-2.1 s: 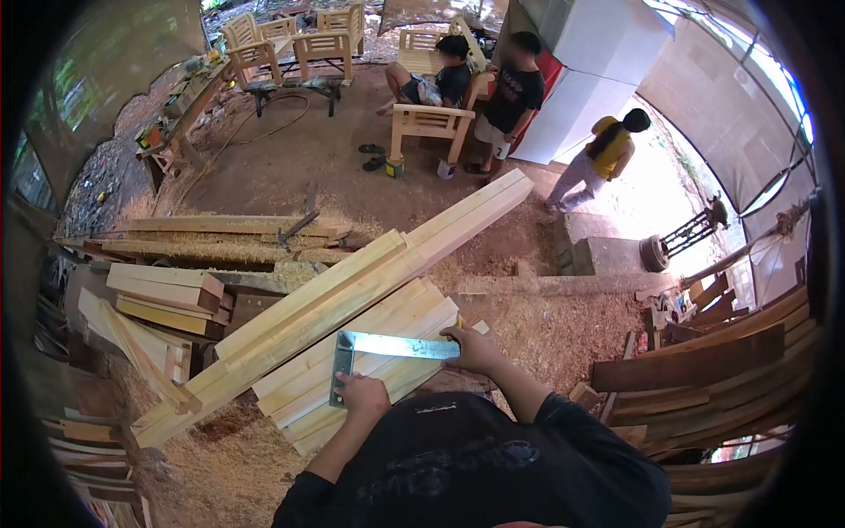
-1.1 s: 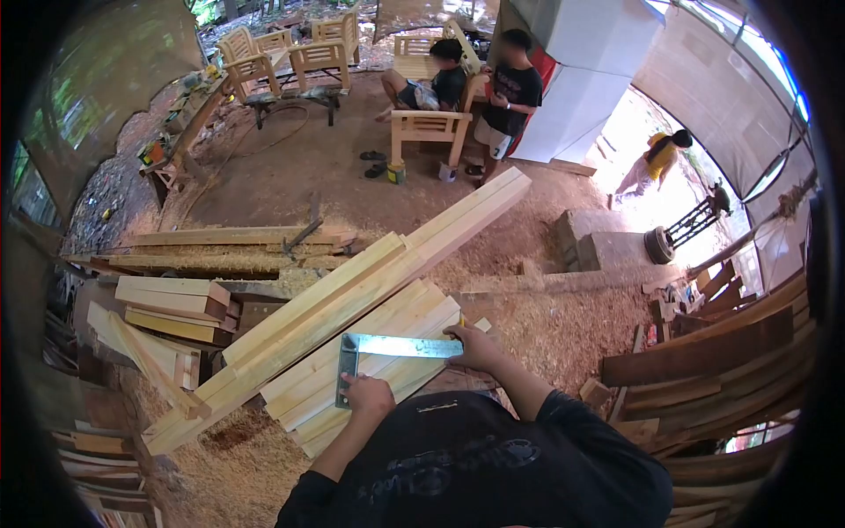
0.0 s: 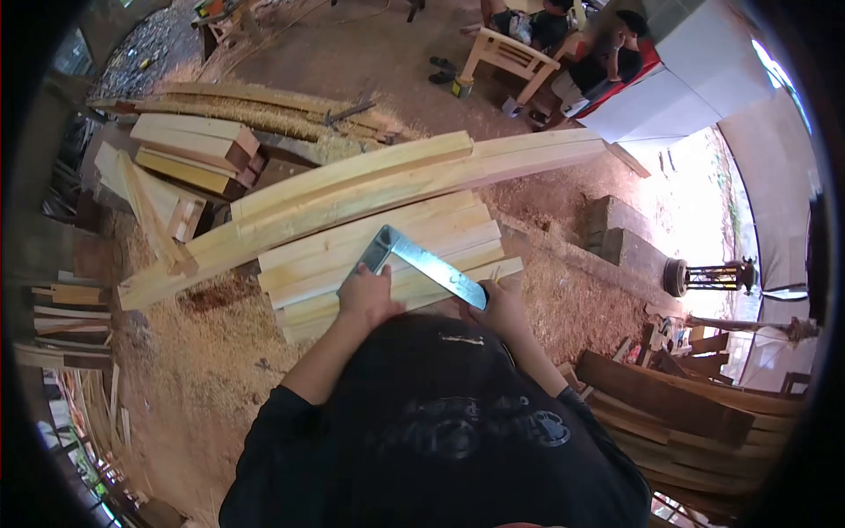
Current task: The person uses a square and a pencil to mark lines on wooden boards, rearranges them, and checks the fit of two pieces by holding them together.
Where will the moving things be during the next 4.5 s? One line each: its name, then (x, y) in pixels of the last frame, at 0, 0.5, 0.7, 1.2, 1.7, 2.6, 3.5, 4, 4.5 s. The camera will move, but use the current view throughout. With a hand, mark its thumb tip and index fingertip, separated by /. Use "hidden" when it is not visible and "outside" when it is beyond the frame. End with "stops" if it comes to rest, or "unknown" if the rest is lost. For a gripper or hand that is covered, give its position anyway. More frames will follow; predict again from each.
metal try square: (404, 251) (499, 243) (542, 233) (542, 224) (550, 173) (537, 176) (530, 174) (531, 165) (534, 157)
yellow pencil: (521, 296) (536, 333) (541, 329) (547, 308) (548, 238) (528, 255) (523, 227) (519, 208) (508, 166)
pale wooden board with grey streak: (412, 298) (412, 298) (412, 298) (412, 298) (407, 302) (412, 296) (398, 301) (377, 247) (367, 214)
left hand: (403, 305)/(380, 273) (337, 289)/(310, 267) (335, 288)/(307, 266) (334, 286)/(309, 266) (349, 295)/(321, 279) (348, 297)/(321, 283) (271, 334)/(271, 330) (252, 288)/(235, 269) (247, 244)/(237, 237)
right hand: (470, 307)/(479, 287) (513, 330)/(530, 324) (520, 325)/(534, 321) (525, 306)/(536, 306) (534, 237)/(547, 233) (517, 249)/(522, 251) (517, 260)/(515, 251) (501, 231)/(502, 196) (483, 166)/(494, 158)

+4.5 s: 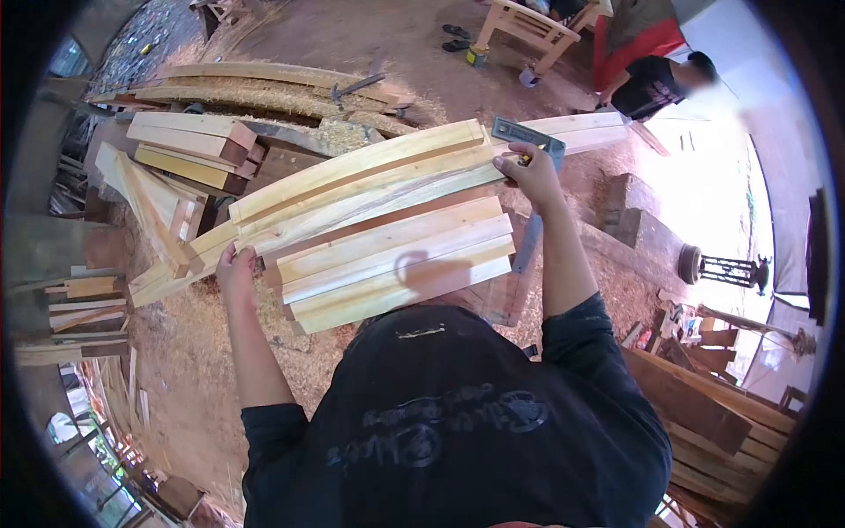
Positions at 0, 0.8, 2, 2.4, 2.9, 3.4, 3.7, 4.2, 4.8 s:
metal try square: (552, 150) (542, 148) (551, 150) (557, 152) (552, 163) (564, 155) (556, 133) (579, 171) (591, 148)
yellow pencil: (523, 160) (510, 148) (508, 148) (524, 173) (541, 202) (557, 231) (563, 233) (575, 237) (590, 242)
pale wooden board with grey streak: (374, 201) (363, 190) (370, 185) (398, 180) (399, 181) (388, 185) (361, 197) (359, 197) (371, 190)
left hand: (248, 246)/(239, 237) (258, 237)/(232, 223) (259, 238)/(241, 219) (301, 229)/(266, 178) (401, 198)/(400, 132) (396, 201)/(393, 141) (396, 201)/(390, 142) (390, 199)/(388, 144) (399, 204)/(394, 143)
right hand: (495, 160)/(508, 149) (488, 161)/(497, 134) (484, 167)/(500, 134) (524, 175)/(543, 161) (523, 226)/(542, 218) (538, 225)/(552, 223) (540, 218)/(552, 213) (571, 246)/(582, 239) (570, 239)/(584, 228)

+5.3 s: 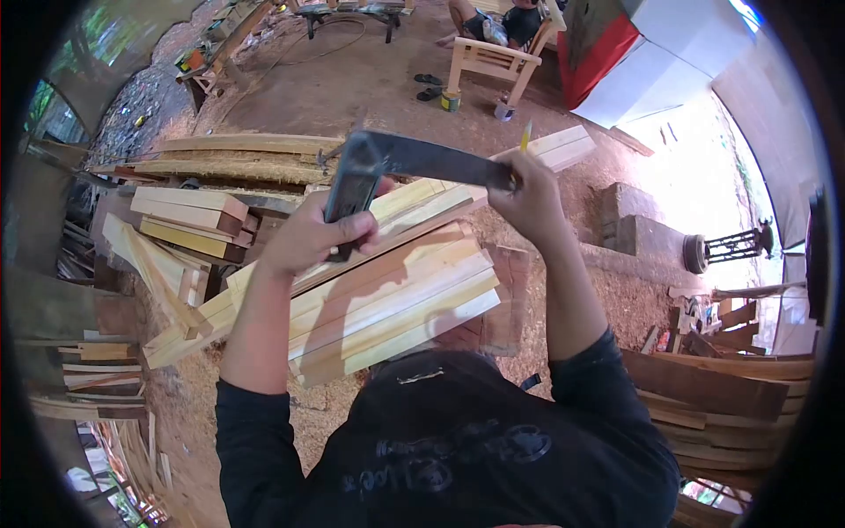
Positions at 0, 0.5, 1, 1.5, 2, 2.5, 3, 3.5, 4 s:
metal try square: (393, 154) (424, 208) (423, 194) stops
yellow pencil: (526, 139) (465, 243) (466, 220) (470, 217) (470, 215) (485, 226) (455, 200) (454, 204) (464, 214)
left hand: (367, 224)/(377, 184) (406, 268)/(419, 225) (414, 255)/(422, 204) (414, 249)/(432, 202) stops
right hand: (494, 187)/(499, 166) (451, 241)/(444, 239) (441, 232)/(439, 225) (441, 231)/(438, 223) (442, 227)/(438, 221) (466, 230)/(473, 219) (448, 204)/(447, 190) (448, 207)/(447, 192) (454, 211)/(451, 198)

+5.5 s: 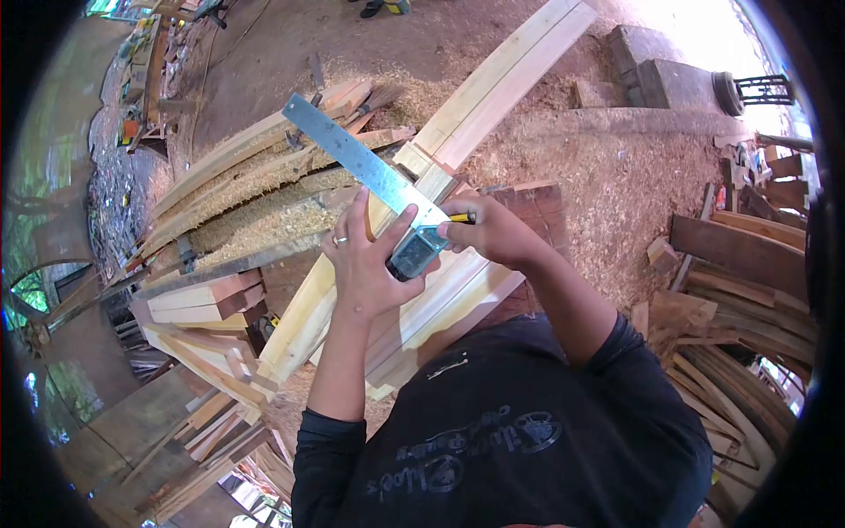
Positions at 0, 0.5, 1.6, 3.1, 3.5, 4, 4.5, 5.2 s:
metal try square: (399, 195) (400, 194) (401, 195) (389, 244) (294, 364) (288, 365) (286, 360) (290, 341)
yellow pencil: (458, 218) (458, 217) hidden (447, 283) (337, 407) (308, 357) (279, 295) (299, 256)
left hand: (414, 271)/(417, 209) (413, 273)/(416, 210) (418, 275)/(415, 215) (425, 308)/(394, 280) (347, 384)/(342, 375) (331, 368)/(321, 363) (328, 376)/(317, 367) (339, 357)/(323, 344)
right hand: (438, 233)/(435, 229) (440, 230)/(436, 229) (437, 202)/(441, 197) (415, 293)/(424, 288) (362, 423)/(344, 424) (356, 383)/(322, 373) (338, 331)/(291, 310) (362, 290)/(313, 276)

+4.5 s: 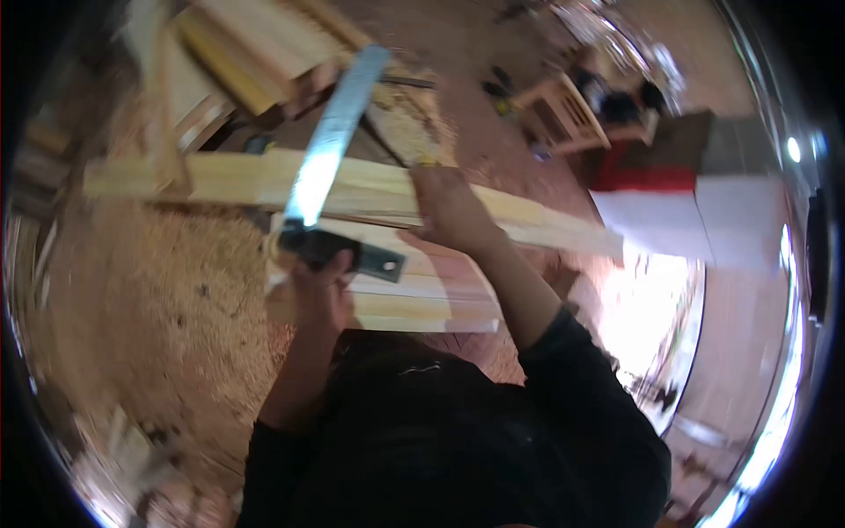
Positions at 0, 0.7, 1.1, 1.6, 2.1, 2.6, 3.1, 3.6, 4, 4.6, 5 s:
metal try square: (312, 191) (366, 189) (376, 190) (358, 191) (350, 194) stops
yellow pencil: (425, 158) (475, 168) (481, 173) (479, 177) (480, 179) (479, 181) (479, 182) (478, 181) (479, 184) (480, 182) (388, 148)
left hand: (345, 255)/(328, 234) (391, 252)/(375, 226) (403, 242)/(390, 228) (396, 231)/(387, 215) (390, 230)/(379, 217) (388, 208)/(382, 208) (388, 208)/(380, 207) (384, 207)/(375, 205) (387, 208)/(378, 212) stops
right hand: (410, 234)/(414, 177) (468, 234)/(468, 188) (471, 231)/(476, 190) (463, 233)/(464, 187) (461, 235)/(463, 188) (459, 234)/(463, 186) (460, 236)/(462, 188) (459, 236)/(462, 188) (459, 237)/(462, 189) (462, 238)/(461, 188) (391, 151)/(382, 150)

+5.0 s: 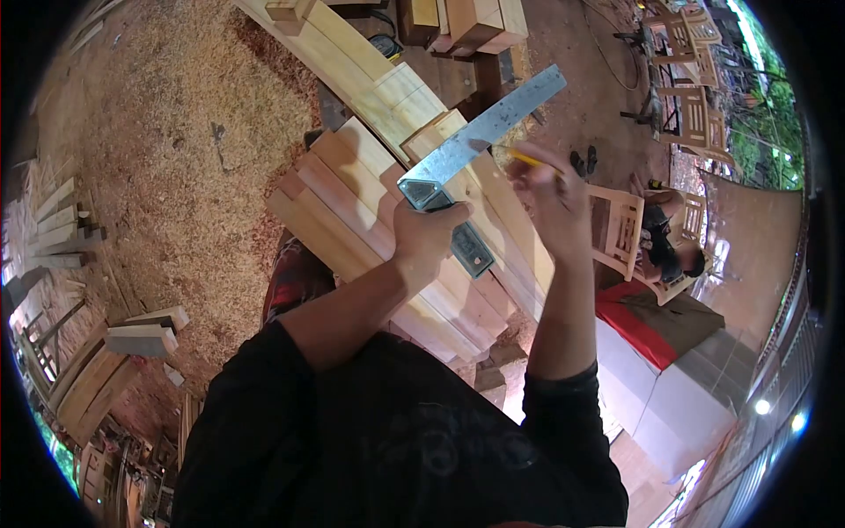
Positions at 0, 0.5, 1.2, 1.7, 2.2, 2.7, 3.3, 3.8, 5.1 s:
yellow pencil: (528, 160) (462, 122) (448, 129) (440, 138) (511, 196) (512, 199) (514, 198) (514, 199) (433, 118)
left hand: (470, 207)/(458, 196) (469, 208)/(459, 195) (469, 206)/(459, 197) (468, 205)/(458, 191) (469, 200)/(458, 202) (467, 197)/(459, 190) (465, 196)/(455, 181) stops
right hand: (532, 165)/(519, 155) (451, 114)/(455, 125) (432, 126)/(437, 131) (432, 145)/(423, 144) (465, 247)/(508, 171) (476, 237)/(510, 176) (485, 227)/(514, 175) (483, 228)/(511, 177) (414, 128)/(413, 127)

